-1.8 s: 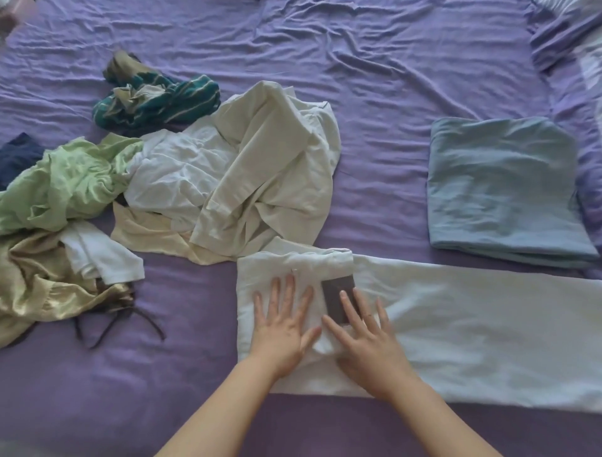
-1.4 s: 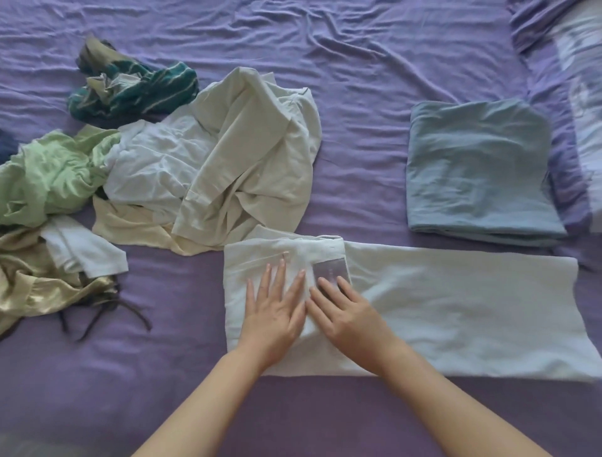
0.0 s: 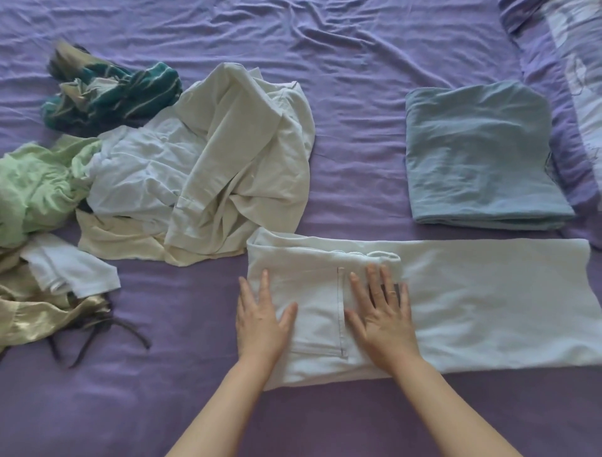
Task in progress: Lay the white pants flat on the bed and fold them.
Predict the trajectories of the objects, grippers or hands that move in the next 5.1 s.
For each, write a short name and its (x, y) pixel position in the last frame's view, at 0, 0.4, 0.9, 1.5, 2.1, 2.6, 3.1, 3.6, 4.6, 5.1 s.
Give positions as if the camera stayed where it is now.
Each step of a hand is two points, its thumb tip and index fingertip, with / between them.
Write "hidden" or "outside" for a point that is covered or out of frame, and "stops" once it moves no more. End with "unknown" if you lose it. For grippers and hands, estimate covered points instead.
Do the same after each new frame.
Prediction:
white pants: (423, 306) (423, 306) (423, 306) (423, 306) (409, 306) (463, 310) (483, 305) (491, 325) (488, 308) (505, 305)
left hand: (294, 301)/(262, 267) (307, 301)/(289, 267) (370, 318)/(357, 289) (310, 315)/(289, 282) (283, 248)/(256, 220) (390, 232)/(410, 224) (547, 193)/(558, 169) (597, 237)/(586, 226) (481, 282)/(425, 245) (461, 263)/(452, 255)
right hand: (348, 307)/(355, 270) (365, 297)/(384, 263) (381, 294)/(401, 265) (351, 304)/(359, 269) (229, 400)/(262, 341) (380, 415)/(359, 367) outside outside (565, 307)/(595, 282) outside

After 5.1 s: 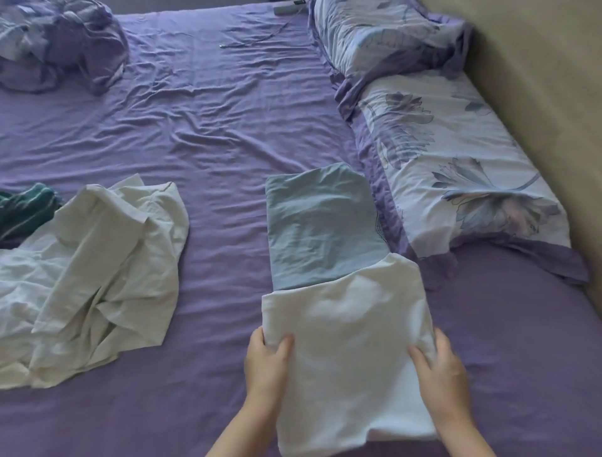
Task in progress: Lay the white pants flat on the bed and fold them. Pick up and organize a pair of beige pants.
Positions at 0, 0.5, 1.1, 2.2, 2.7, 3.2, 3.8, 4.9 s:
white pants: (350, 358) (323, 231) (319, 222) stops
beige short pants: (108, 273) (108, 273) (108, 273) (108, 273) (108, 273) (111, 278) (156, 424) (189, 404)
left hand: (289, 336)/(281, 330) (269, 218)/(266, 200) (318, 224)/(312, 202) (168, 307)/(167, 285) (52, 324)/(38, 294) (35, 319)/(36, 287) outside (33, 405)/(30, 353)
right hand: (410, 348)/(426, 327) (382, 218)/(392, 200) (338, 219)/(341, 205) (231, 322)/(226, 295) (104, 305)/(119, 269) (137, 294)/(134, 278) (221, 454)/(215, 423) outside

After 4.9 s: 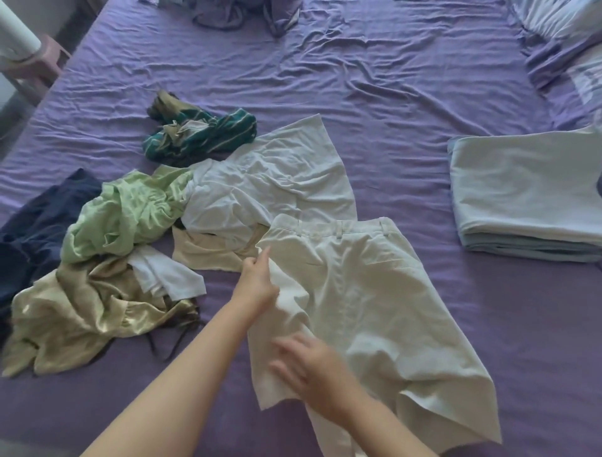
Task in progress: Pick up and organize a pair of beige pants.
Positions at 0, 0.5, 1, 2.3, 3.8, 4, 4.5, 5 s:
beige short pants: (376, 325) (359, 323) (444, 305) outside outside hidden hidden outside
left hand: (273, 286)/(266, 245) (325, 280)/(330, 240) (361, 223)/(377, 203) outside unknown
right hand: (273, 359)/(270, 340) (334, 238)/(344, 227) (442, 199)/(434, 176) unknown

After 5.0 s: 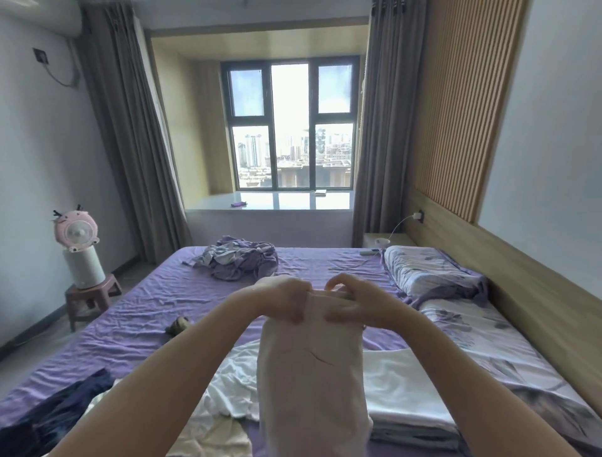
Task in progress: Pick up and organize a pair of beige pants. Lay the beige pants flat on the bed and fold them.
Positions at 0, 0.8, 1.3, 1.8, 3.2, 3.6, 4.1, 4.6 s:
beige short pants: (313, 377) (302, 350) (304, 455) outside outside outside outside outside
left hand: (303, 315)/(307, 298) (295, 302)/(296, 305) outside outside outside/(293, 433) (316, 428)/(328, 420) (304, 426)/(304, 408) (258, 446)/(255, 450)
right hand: (326, 317)/(323, 290) (325, 313)/(327, 306) outside outside (332, 452)/(348, 424) outside/(325, 433) (361, 437)/(362, 434) (365, 452)/(367, 449)

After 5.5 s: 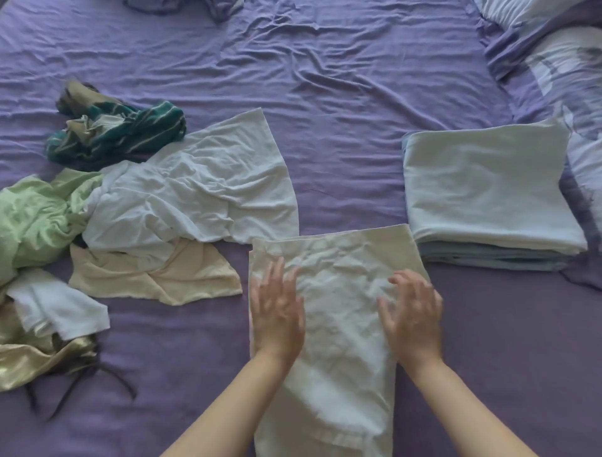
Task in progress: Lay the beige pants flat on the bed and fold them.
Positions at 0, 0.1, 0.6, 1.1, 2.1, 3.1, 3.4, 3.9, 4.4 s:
beige short pants: (334, 339) (334, 339) (334, 339) (334, 339) (334, 290) (344, 260) (433, 197) (464, 207) (456, 192)
left hand: (301, 297)/(295, 270) (330, 332)/(323, 307) (328, 404)/(325, 351) outside/(324, 440) (291, 268)/(283, 271) (283, 220)/(272, 212) (398, 144)/(386, 132) (443, 158)/(426, 136) (488, 189)/(474, 155)
right hand: (380, 296)/(391, 279) (346, 322)/(352, 296) (327, 390)/(327, 342) outside (337, 259)/(364, 218) (408, 246)/(417, 213) (545, 166)/(564, 133) (563, 192)/(587, 165) (509, 185)/(505, 164)

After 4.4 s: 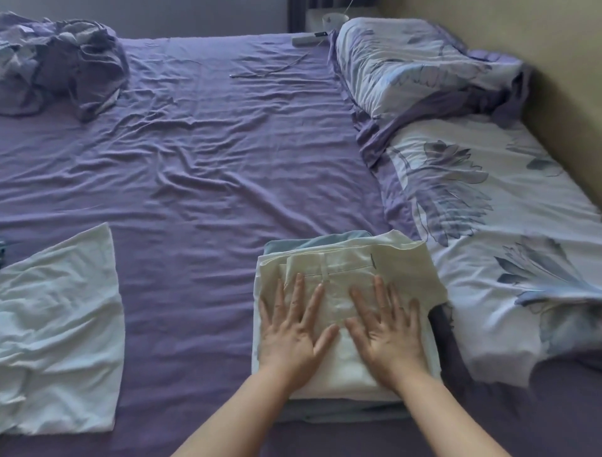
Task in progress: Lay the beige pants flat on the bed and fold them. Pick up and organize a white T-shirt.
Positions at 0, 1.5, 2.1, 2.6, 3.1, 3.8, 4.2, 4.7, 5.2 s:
white T-shirt: (58, 335) (58, 335) (49, 341) outside outside hidden hidden hidden hidden
left hand: (334, 325)/(317, 283) outside outside outside unknown
right hand: (351, 324)/(354, 287) outside outside outside unknown

